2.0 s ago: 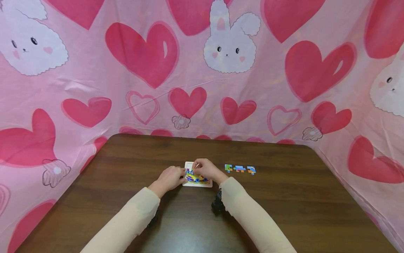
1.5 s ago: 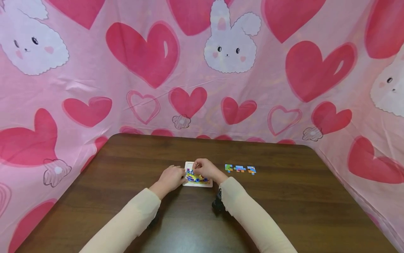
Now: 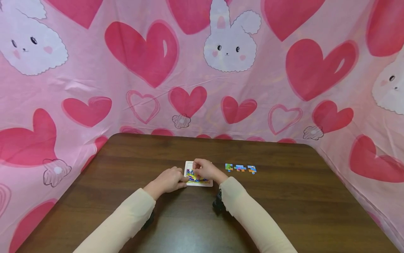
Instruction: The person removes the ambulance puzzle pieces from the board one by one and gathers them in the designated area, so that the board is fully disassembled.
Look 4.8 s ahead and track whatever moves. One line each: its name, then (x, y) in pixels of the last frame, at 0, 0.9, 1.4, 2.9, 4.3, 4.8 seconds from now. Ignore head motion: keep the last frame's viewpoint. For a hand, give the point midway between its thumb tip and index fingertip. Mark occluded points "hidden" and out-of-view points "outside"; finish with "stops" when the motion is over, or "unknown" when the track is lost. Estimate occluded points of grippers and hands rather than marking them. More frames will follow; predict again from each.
blue and white ambulance windshield puzzle piece: (190, 172) (194, 168) (206, 162) (230, 176) stops
right hand: (193, 173) (196, 169) (209, 163) (234, 174) (234, 174) (224, 165)

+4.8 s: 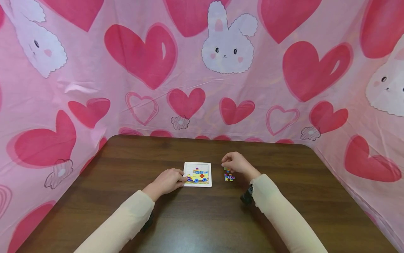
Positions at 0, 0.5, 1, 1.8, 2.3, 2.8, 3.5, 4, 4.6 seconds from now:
yellow ambulance puzzle piece with siren: (198, 174) (198, 174) (197, 173) (198, 172) (198, 171) (199, 170) (207, 167) (219, 166) (235, 171)
right hand: (222, 166) (205, 167) (199, 174) (199, 174) (200, 172) (200, 172) (209, 167) (222, 166) (240, 170)

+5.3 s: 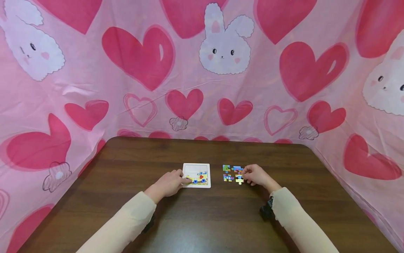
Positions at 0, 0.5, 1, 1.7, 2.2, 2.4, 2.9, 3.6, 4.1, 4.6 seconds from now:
right hand: (243, 177) (242, 178) (242, 177) (228, 167) (214, 168) (210, 169) (203, 175) (203, 178) stops

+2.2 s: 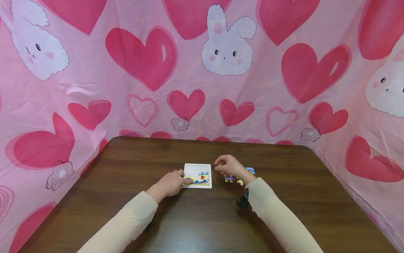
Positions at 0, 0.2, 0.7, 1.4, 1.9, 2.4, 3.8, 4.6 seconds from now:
right hand: (216, 168) (211, 170) (204, 176) (204, 179) stops

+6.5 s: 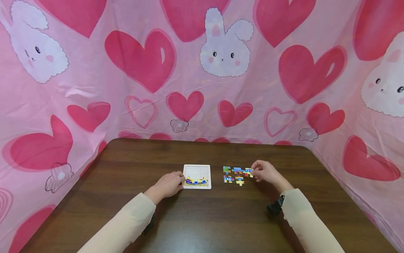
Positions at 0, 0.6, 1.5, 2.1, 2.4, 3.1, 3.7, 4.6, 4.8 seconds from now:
ambulance puzzle piece with red cross: (249, 172) (252, 179) stops
right hand: (252, 172) (256, 180) (255, 181) (250, 171) (238, 166) (205, 172) (192, 180) (188, 182) (188, 183)

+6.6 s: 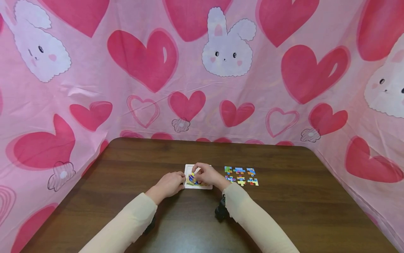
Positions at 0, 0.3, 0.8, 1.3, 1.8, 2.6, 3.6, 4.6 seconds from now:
yellow ambulance bumper corner puzzle piece: (191, 179) (192, 179) (194, 178) (198, 177) (204, 177) (216, 177) (230, 181) (232, 192)
right hand: (193, 177) (193, 177) (195, 175) (200, 174) (206, 175) (219, 176) (234, 180) (232, 189)

